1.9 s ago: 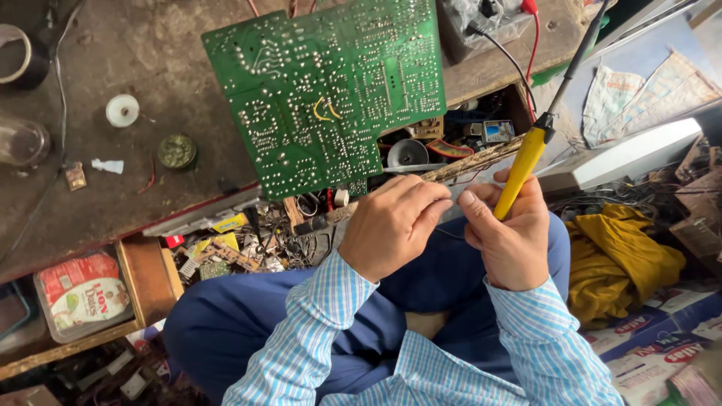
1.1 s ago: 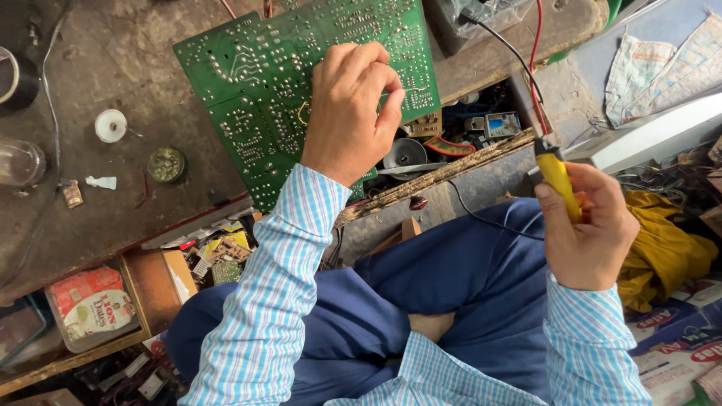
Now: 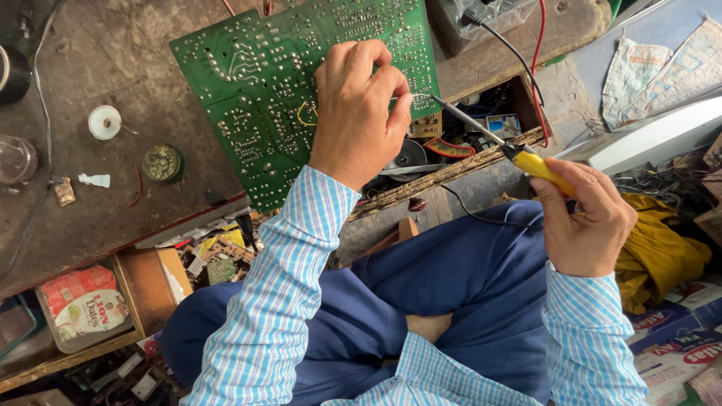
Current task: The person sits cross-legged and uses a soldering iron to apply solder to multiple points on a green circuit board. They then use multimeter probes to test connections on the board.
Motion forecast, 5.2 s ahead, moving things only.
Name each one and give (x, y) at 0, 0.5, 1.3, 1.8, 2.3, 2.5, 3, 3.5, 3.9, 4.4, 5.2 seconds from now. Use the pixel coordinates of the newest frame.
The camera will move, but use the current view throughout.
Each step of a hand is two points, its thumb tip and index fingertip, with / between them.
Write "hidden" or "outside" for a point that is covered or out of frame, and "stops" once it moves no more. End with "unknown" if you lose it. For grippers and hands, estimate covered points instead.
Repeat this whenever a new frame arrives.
yellow-handled soldering iron: (521, 158) (499, 83) (470, 10) outside outside (430, 6) outside outside outside outside outside
thin piece of solder wire: (419, 96) (399, 18) outside outside outside outside outside outside outside outside outside
left hand: (405, 91)/(394, 90) (387, 29)/(377, 26) outside outside outside outside outside outside outside outside outside
right hand: (537, 177)/(552, 164) (518, 99)/(532, 83) (485, 22)/(496, 4) outside (452, 16)/outside (447, 25)/(458, 5) (420, 3)/outside (415, 0)/outside outside outside (397, 16)/outside

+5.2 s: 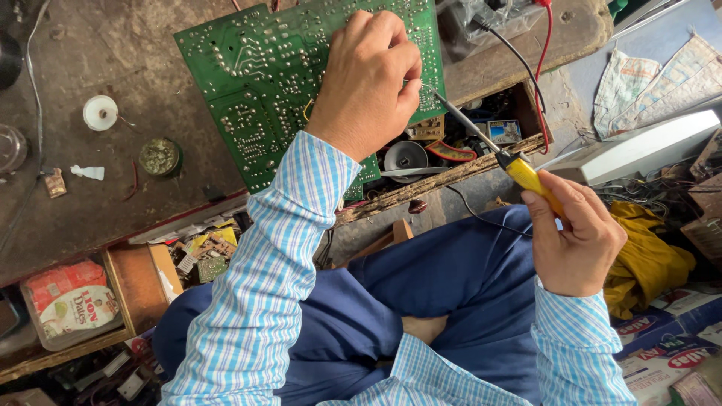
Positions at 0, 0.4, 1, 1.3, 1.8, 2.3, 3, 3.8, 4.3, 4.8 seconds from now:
yellow-handled soldering iron: (513, 166) (508, 170) (523, 177) (510, 172) (514, 197) (570, 257) hidden hidden outside outside
thin piece of solder wire: (426, 86) (419, 89) (417, 87) hidden hidden hidden hidden hidden outside hidden
left hand: (412, 76)/(401, 81) (404, 80)/(397, 87) (402, 79)/(394, 84) (404, 75)/(392, 81) (411, 103)/(399, 108) (277, 190)/(268, 186) outside outside unknown
right hand: (528, 190)/(544, 175) (524, 193)/(539, 178) (536, 203)/(554, 190) (528, 198)/(543, 182) (532, 226)/(549, 211) (577, 296)/(604, 279) unknown

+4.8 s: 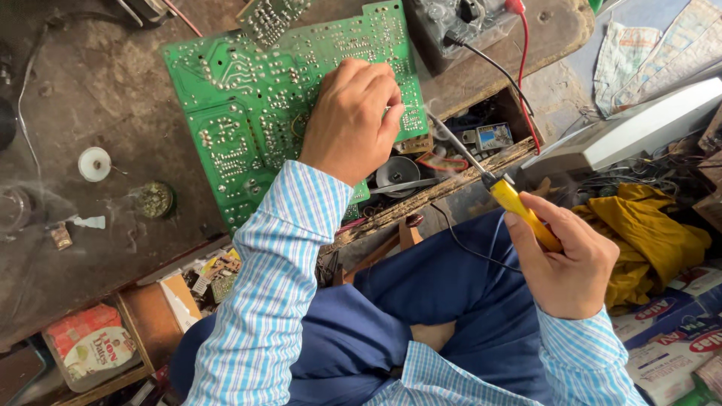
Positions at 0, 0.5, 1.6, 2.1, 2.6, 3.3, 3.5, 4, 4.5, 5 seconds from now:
yellow-handled soldering iron: (499, 187) (480, 217) (458, 208) (461, 203) (487, 205) (486, 202) (485, 202) (504, 204) (481, 200) (482, 203)
thin piece of solder wire: hidden hidden hidden hidden (364, 92) (382, 92) (379, 89) (376, 77) (375, 89) (376, 84)
large green circuit board: (298, 113) (283, 123) (269, 125) stops
left hand: (399, 110)/(388, 108) (378, 126)/(370, 120) (348, 119)/(336, 116) (347, 114)/(332, 111) (355, 90)/(343, 90) (365, 89)/(357, 93) (364, 85)/(354, 89) (360, 75)/(349, 78) (364, 80)/(352, 88) (365, 75)/(355, 78)
right hand: (514, 216)/(531, 193) (494, 245)/(511, 221) (472, 238)/(490, 216) (483, 239)/(503, 214) (502, 236)/(526, 215) (500, 233)/(521, 209) (499, 234)/(520, 209) (515, 238)/(539, 218) (496, 233)/(518, 207) (499, 234)/(521, 211)

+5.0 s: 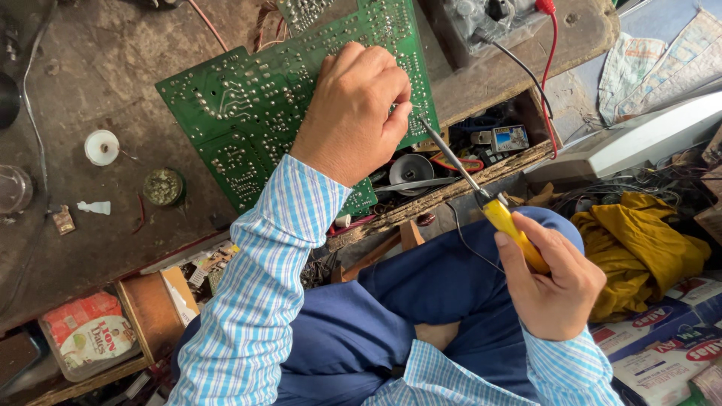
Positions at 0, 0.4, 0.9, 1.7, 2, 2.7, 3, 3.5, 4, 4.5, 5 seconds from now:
yellow-handled soldering iron: (492, 208) (506, 214) (508, 213) (522, 227) (515, 224) (513, 222) (511, 221) (510, 222) (511, 223) (529, 227) (513, 230)
left hand: (404, 101)/(397, 104) (414, 112)/(404, 117) (423, 117)/(414, 120) (433, 120)/(426, 122) (433, 124)/(424, 128) (429, 123)/(421, 125) (430, 125)/(419, 127) (430, 125)/(417, 127) (431, 128)/(419, 129) (430, 121)/(422, 119) (428, 130)/(417, 130)
right hand: (504, 234)/(523, 215) (516, 242)/(537, 223) (518, 242)/(538, 222) (533, 258)/(552, 239) (527, 254)/(546, 234) (524, 252)/(543, 233) (524, 252)/(543, 232) (521, 253)/(541, 231) (521, 253)/(539, 232) (537, 259)/(558, 239) (525, 260)/(544, 238)

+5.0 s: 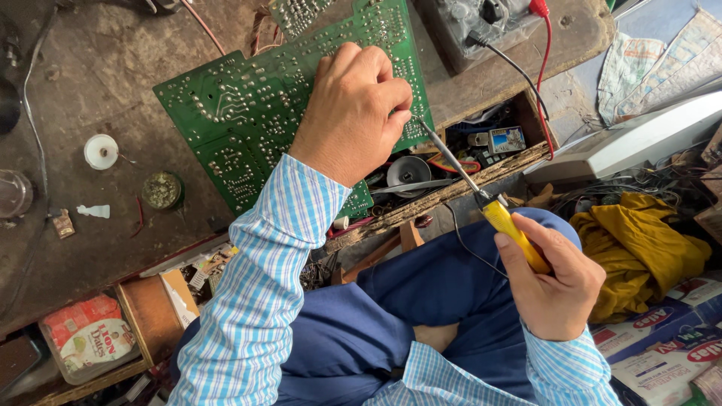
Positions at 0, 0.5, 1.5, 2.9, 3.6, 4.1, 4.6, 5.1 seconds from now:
yellow-handled soldering iron: (492, 209) (491, 207) (507, 212) (486, 209) (496, 212) (506, 220) (502, 219) (494, 219)
thin piece of solder wire: hidden hidden hidden (400, 116) (397, 88) (405, 106) (413, 122) (409, 129)
left hand: (407, 113)/(397, 112) (410, 113)/(399, 113) (404, 108)/(394, 107) (394, 109)/(383, 108) (392, 94)/(380, 89) (401, 122)/(392, 115) (406, 125)/(397, 117) (399, 127)/(391, 122)
right hand: (503, 237)/(520, 215) (502, 237)/(519, 214) (515, 242)/(535, 222) (496, 240)/(515, 217) (510, 243)/(529, 223) (519, 253)/(540, 230) (515, 251)/(536, 226) (508, 253)/(527, 228)

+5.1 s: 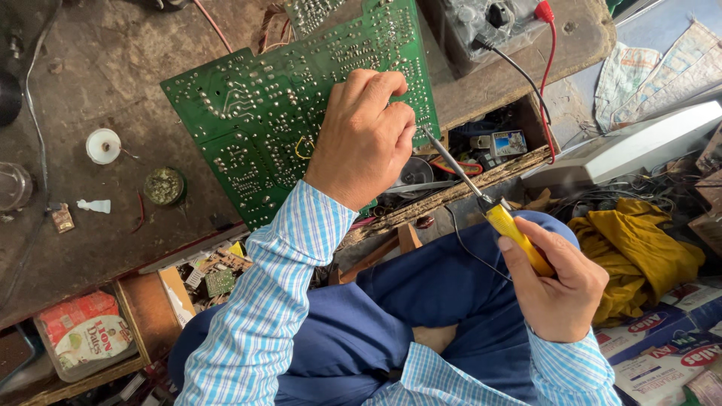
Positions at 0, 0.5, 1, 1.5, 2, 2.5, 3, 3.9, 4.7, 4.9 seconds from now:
yellow-handled soldering iron: (494, 211) (492, 207) (492, 204) (561, 181) outside outside outside outside outside outside
thin piece of solder wire: (419, 127) (416, 122) hidden hidden hidden hidden hidden outside outside hidden
large green circuit board: (305, 129) (305, 129) (305, 129) (305, 129) (305, 129) (305, 129) outside outside outside outside
left hand: (409, 125)/(402, 120) (409, 123)/(403, 116) (407, 112)/(400, 105) (467, 211)/(464, 202) outside unknown
right hand: (506, 241)/(524, 218) (505, 238)/(522, 214) (509, 235)/(527, 213) (512, 235)/(531, 210) outside outside outside outside outside outside

